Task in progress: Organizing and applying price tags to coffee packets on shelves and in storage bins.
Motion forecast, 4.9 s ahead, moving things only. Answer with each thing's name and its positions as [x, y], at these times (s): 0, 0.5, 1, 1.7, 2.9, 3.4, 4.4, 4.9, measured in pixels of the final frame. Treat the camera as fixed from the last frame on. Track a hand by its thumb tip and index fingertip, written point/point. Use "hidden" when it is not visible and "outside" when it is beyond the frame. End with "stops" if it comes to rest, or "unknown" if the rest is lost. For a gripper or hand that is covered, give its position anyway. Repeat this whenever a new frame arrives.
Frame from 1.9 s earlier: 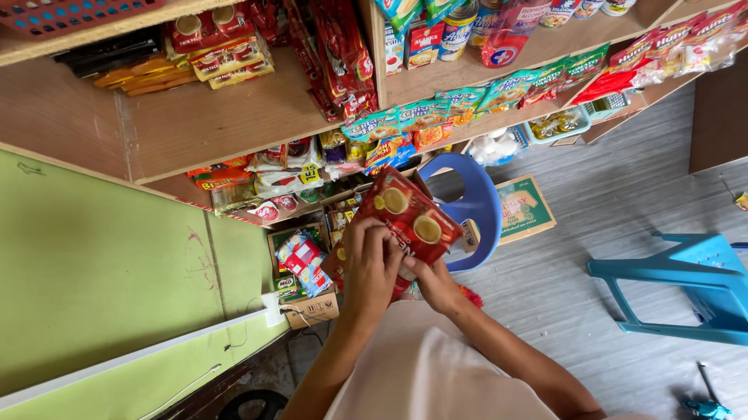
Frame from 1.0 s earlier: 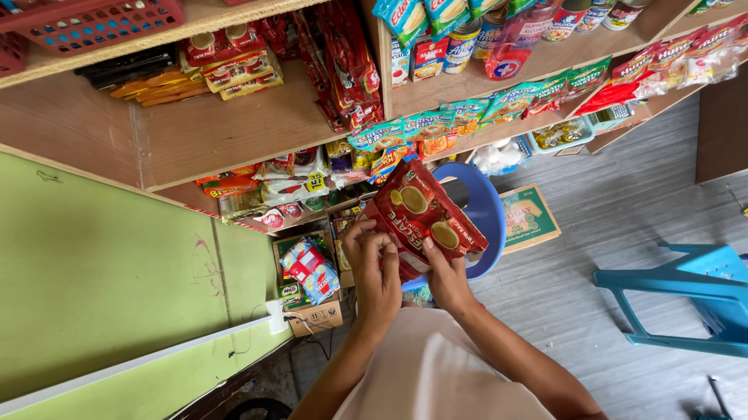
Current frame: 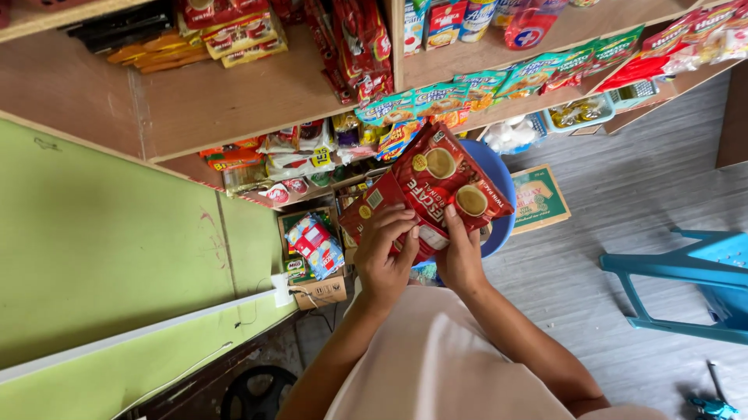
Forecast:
red Nescafe coffee packet bundle: [421, 208] [418, 210] [416, 230] [422, 230] [418, 235] [452, 202] [470, 188] [485, 201]
strip of tape with white paper residue: hidden hidden hidden hidden hidden [414, 246] [357, 249] [325, 221]
left hand: [415, 227]/[410, 220] [422, 235]/[417, 229] [417, 233]/[412, 221] [413, 243]/[418, 231] [410, 246]/[415, 237] [400, 264]/[401, 258] [367, 250]/[347, 241] [334, 224]/[305, 208]
right hand: [452, 208]/[449, 191] [458, 201]/[448, 190] [427, 222]/[426, 204] [429, 223]/[428, 205] [420, 222]/[419, 210] [468, 185]/[470, 173] [490, 174]/[491, 161] [500, 190]/[501, 173]

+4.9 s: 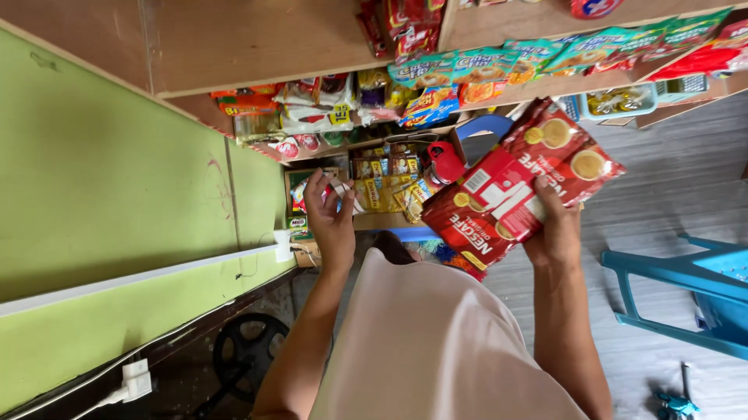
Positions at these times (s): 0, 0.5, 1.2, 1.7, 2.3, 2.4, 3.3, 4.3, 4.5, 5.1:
red Nescafe coffee packet bundle: [518, 190] [539, 210] [512, 228] [498, 237] [481, 229] [480, 229] [459, 221] [464, 209] stops
strip of tape with white paper residue: [341, 190] [355, 196] [340, 162] [345, 163] [342, 161] [343, 160] hidden hidden hidden hidden
left hand: [351, 194]/[322, 174] [353, 189]/[345, 180] [342, 174]/[339, 163] [352, 171]/[350, 168] [355, 167]/[355, 165] [358, 168]/[354, 166] [441, 232]/[439, 204] [421, 198]/[418, 178] [420, 206]/[399, 166] [453, 258]/[437, 178]
right hand: [538, 181]/[540, 161] [563, 205]/[564, 185] [531, 224]/[534, 212] [516, 229]/[520, 216] [495, 217]/[499, 203] [497, 219]/[499, 205] [481, 199]/[484, 181] [531, 189]/[491, 168] [512, 186]/[482, 174] [515, 184]/[479, 176]

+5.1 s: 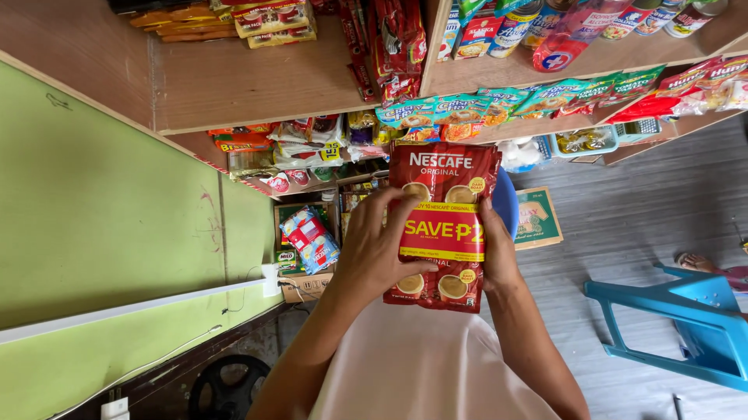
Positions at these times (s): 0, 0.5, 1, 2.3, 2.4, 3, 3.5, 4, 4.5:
red Nescafe coffee packet bundle: [439, 226] [438, 237] [434, 239] [433, 240] [433, 239] [421, 234] [405, 240] [431, 229] [431, 243]
left hand: [433, 271]/[415, 195] [438, 266]/[417, 199] [465, 280]/[437, 230] [458, 265]/[449, 259] [455, 269]/[446, 261] [434, 279]/[432, 266] [417, 270]/[409, 267] [444, 263]/[431, 251] [453, 274]/[442, 267]
right hand: [488, 201]/[456, 196] [485, 205]/[458, 200] [473, 225]/[459, 210] [461, 220]/[454, 208] [462, 221]/[454, 207] [444, 254]/[461, 186] [425, 244]/[442, 203] [443, 230]/[470, 198] [448, 241]/[464, 209]

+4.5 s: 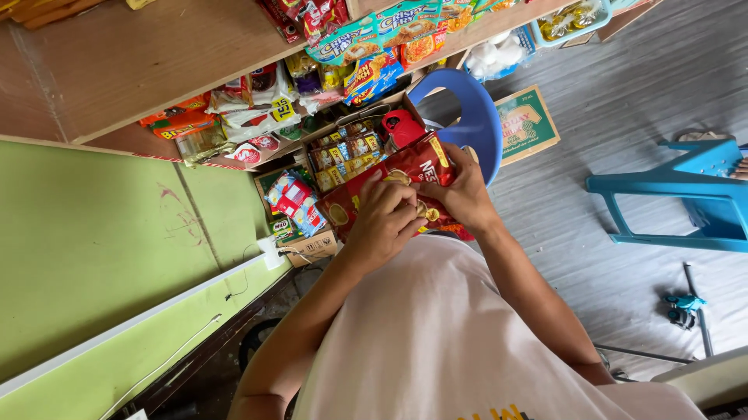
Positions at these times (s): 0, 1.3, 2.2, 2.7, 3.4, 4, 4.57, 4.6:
red Nescafe coffee packet bundle: [397, 192] [424, 235] [430, 223] [420, 228] [430, 219] [427, 210] [422, 211] [419, 211]
strip of tape with torn label paper: hidden hidden hidden hidden [310, 200] [267, 196] [304, 136] [305, 132]
left hand: [425, 221]/[413, 217] [437, 259]/[430, 252] [434, 242]/[429, 240] [418, 254]/[417, 249] [283, 200]/[286, 197] [254, 200]/[247, 199] [307, 139]/[298, 135] [307, 137]/[300, 132]
right hand: [417, 186]/[428, 146] [435, 242]/[406, 201] [435, 223]/[412, 192] [426, 227]/[404, 193] [446, 217]/[430, 184] [446, 209]/[432, 178] [440, 212]/[436, 180] [439, 212]/[435, 179]

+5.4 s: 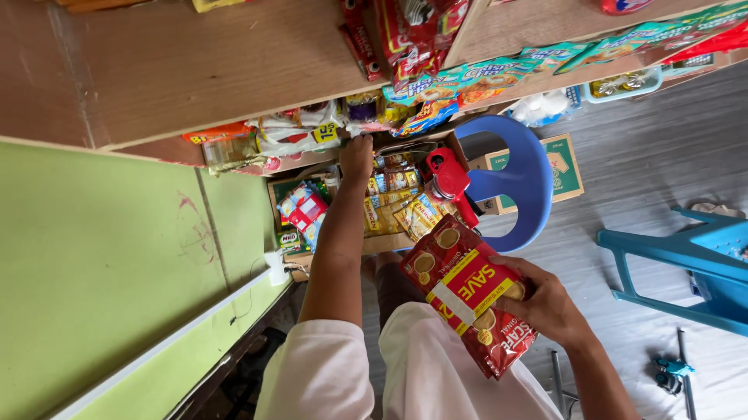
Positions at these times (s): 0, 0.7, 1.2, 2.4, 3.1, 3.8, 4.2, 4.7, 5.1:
red Nescafe coffee packet bundle: [470, 293] [467, 293] [475, 295] [473, 291] [467, 286] [466, 252] [468, 250] [463, 262] [469, 264]
strip of tape with torn label paper: [365, 135] hidden hidden hidden [375, 150] [380, 156] stops
left hand: [368, 143]/[369, 142] [399, 166]/[379, 147] [381, 151]/[379, 144] [376, 145]/[376, 142] [376, 153]/[372, 144] [382, 200]/[374, 192] [467, 290]/[437, 227] [470, 299]/[428, 237] [475, 296]/[448, 226]
right hand: [494, 301]/[492, 259] [493, 304]/[491, 259] [498, 306]/[498, 261] [494, 302]/[497, 256] [492, 299]/[496, 255] [491, 267]/[501, 229] [482, 264]/[499, 222] [483, 283]/[495, 236] [492, 295]/[496, 242]

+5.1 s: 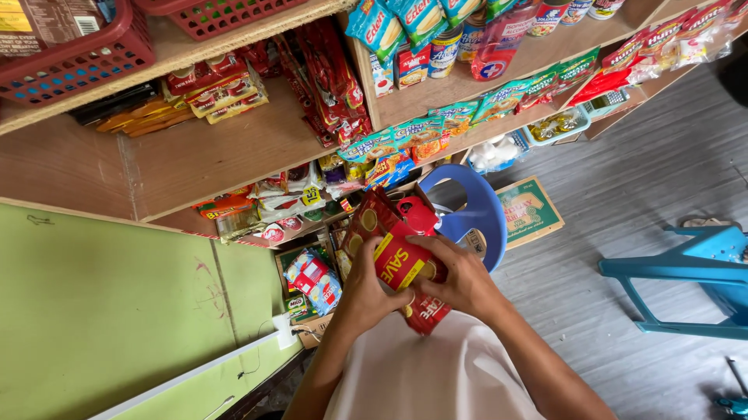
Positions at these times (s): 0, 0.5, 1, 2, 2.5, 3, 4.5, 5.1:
red Nescafe coffee packet bundle: [399, 262] [407, 259] [397, 248] [390, 260] [409, 241] [392, 242] [402, 236] [395, 238]
left hand: [411, 290]/[379, 236] [405, 283]/[367, 237] [404, 271]/[358, 224] [416, 282]/[374, 241] [380, 265]/[347, 244] [402, 286]/[336, 245] [376, 266]/[393, 233] [369, 256]/[373, 223]
right hand: [420, 285]/[411, 239] [431, 284]/[435, 248] [418, 282]/[423, 253] [420, 300]/[416, 262] [436, 270]/[436, 248] [419, 313]/[422, 264] [435, 294]/[429, 258] [432, 302]/[429, 260]

